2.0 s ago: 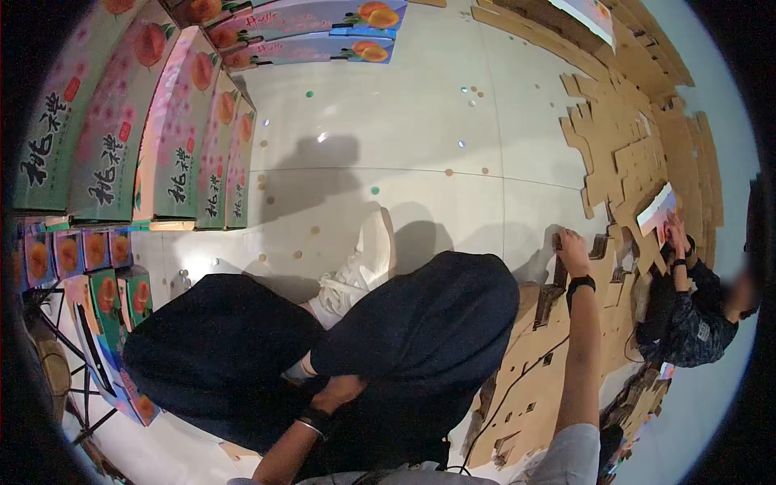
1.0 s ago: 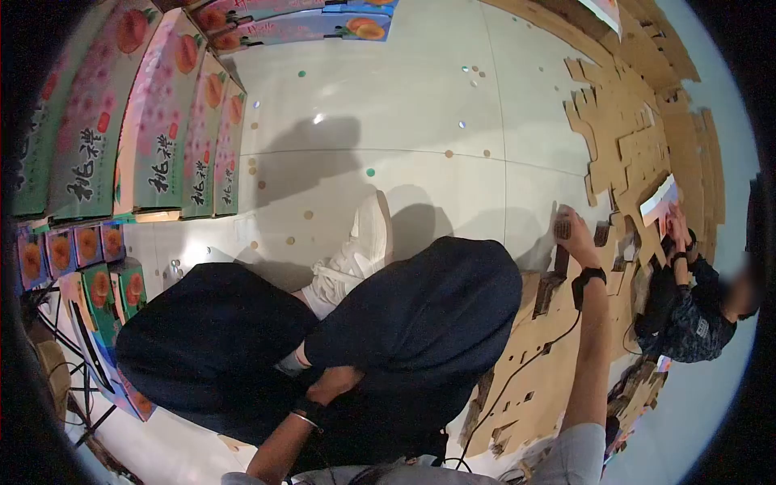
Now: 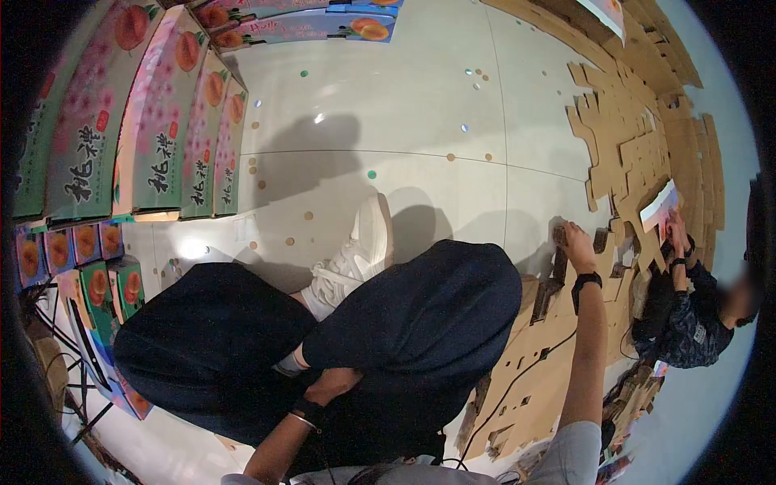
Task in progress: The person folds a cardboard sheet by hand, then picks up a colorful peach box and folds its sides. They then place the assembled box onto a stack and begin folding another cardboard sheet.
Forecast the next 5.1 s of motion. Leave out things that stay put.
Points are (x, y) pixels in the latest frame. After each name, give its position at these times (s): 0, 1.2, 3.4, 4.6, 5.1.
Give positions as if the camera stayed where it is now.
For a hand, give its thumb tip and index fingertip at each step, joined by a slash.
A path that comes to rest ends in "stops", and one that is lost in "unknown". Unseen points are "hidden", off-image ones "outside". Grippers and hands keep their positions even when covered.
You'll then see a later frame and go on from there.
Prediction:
right hand: (562, 241)/(563, 225) (507, 290)/(515, 277) unknown

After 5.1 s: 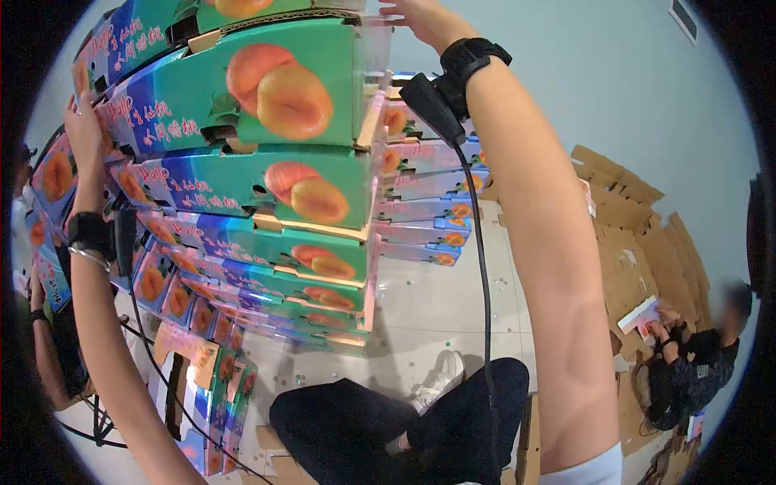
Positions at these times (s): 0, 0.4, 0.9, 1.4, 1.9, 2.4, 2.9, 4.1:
colorful peach gift box: (182, 19) outside (669, 90) (566, 341) (506, 417) (494, 404) (491, 410) (582, 381)

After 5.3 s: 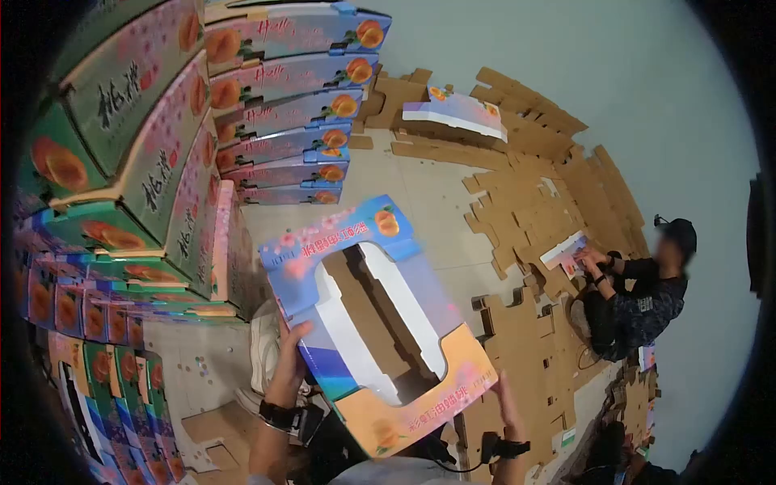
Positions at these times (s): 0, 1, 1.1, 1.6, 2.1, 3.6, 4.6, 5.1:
colorful peach gift box: (378, 327) (400, 355) (400, 354) (401, 357) (391, 405) (363, 383) (373, 381) (383, 384)
left hand: (303, 323)/(303, 306) (333, 343)/(332, 333) (333, 344)/(332, 335) (318, 343)/(321, 331) (198, 328)/(159, 305) (278, 379)/(269, 338) (307, 366)/(298, 343) (321, 369)/(302, 340)
right hand: (497, 374)/(482, 370) (446, 304)/(455, 286) (445, 303)/(454, 285) (442, 308)/(452, 285) (452, 361)/(457, 316) (424, 340)/(427, 312) (421, 330)/(424, 314) (431, 331)/(437, 322)

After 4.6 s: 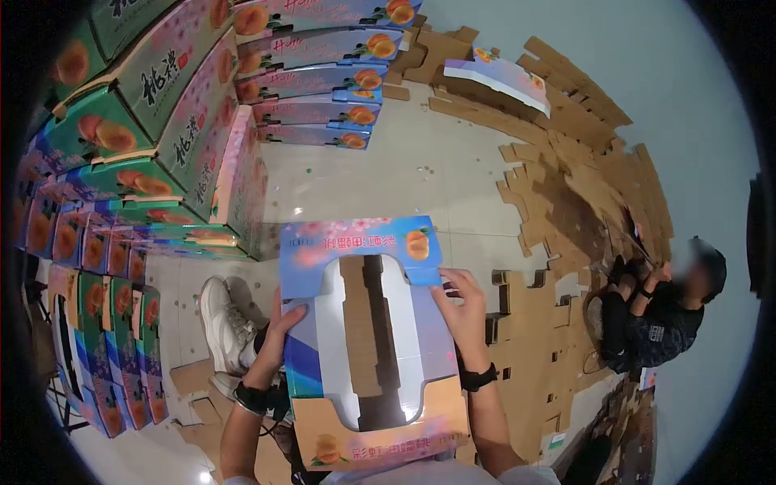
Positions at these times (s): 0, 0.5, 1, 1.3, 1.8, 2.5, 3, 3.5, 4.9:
colorful peach gift box: (370, 339) (381, 345) (389, 338) (387, 339) (389, 340) (390, 339) (388, 339) (385, 339) (392, 337)
left hand: (299, 312)/(295, 286) (314, 317)/(300, 283) (322, 311)/(304, 273) (320, 310)/(300, 271) (329, 315)/(304, 270) (318, 313)/(302, 279) (319, 311)/(302, 277) (315, 309)/(307, 279) (324, 311)/(310, 279)
right hand: (434, 290)/(440, 272) (445, 293)/(454, 284) (454, 284)/(460, 284) (455, 283)/(460, 286) (459, 285)/(464, 286) (454, 280)/(459, 285) (450, 280)/(458, 286) (452, 279)/(460, 285) (452, 235)/(459, 204)

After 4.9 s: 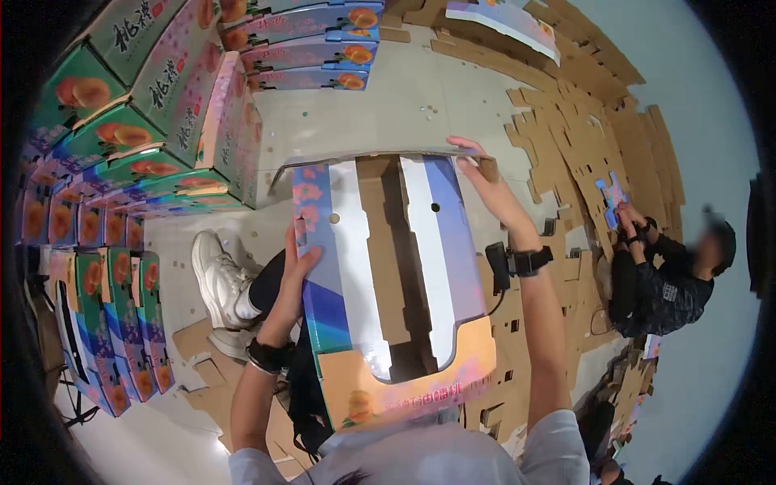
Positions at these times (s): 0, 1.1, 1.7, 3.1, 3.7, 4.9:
colorful peach gift box: (392, 279) (389, 283) (401, 259) (408, 245) (406, 250) (402, 252)
left hand: (316, 251)/(303, 218) (305, 254)/(310, 237) (332, 237)/(304, 205) (343, 228)/(307, 198) (343, 229)/(308, 198) (329, 226)/(307, 201)
right hand: (457, 164)/(463, 132) (470, 197)/(454, 179) (537, 268)/(527, 254) (364, 339)/(387, 336) (368, 345)/(383, 341) (540, 251)/(529, 251)

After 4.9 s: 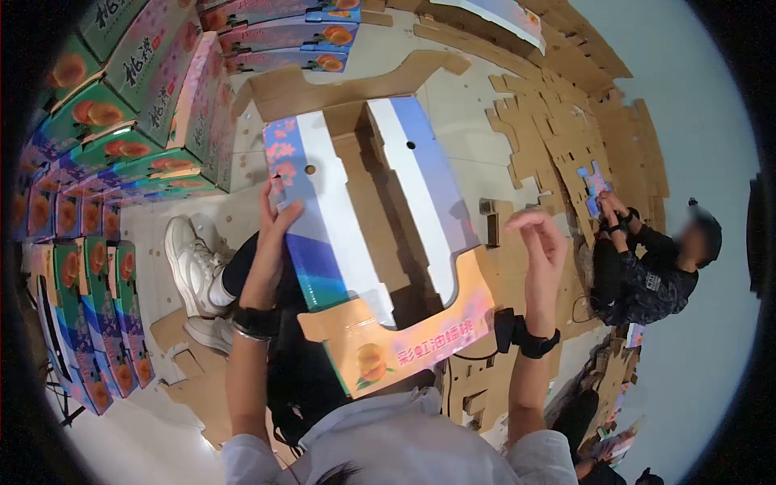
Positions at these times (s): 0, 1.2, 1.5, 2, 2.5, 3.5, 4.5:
colorful peach gift box: (373, 230) (344, 248) (350, 250) (353, 250) (361, 246) (367, 203) (377, 218)
left hand: (296, 203)/(277, 179) (261, 216)/(250, 189) (264, 216)/(253, 189) (270, 219)/(252, 189) (285, 212)/(268, 171) (293, 150)/(282, 121) (304, 132)/(293, 113)
right hand: (519, 227)/(507, 228) (440, 257)/(450, 292) (444, 258)/(453, 293) (438, 257)/(451, 280) (445, 269)/(442, 268) (487, 247)/(460, 237) (495, 386)/(468, 351)

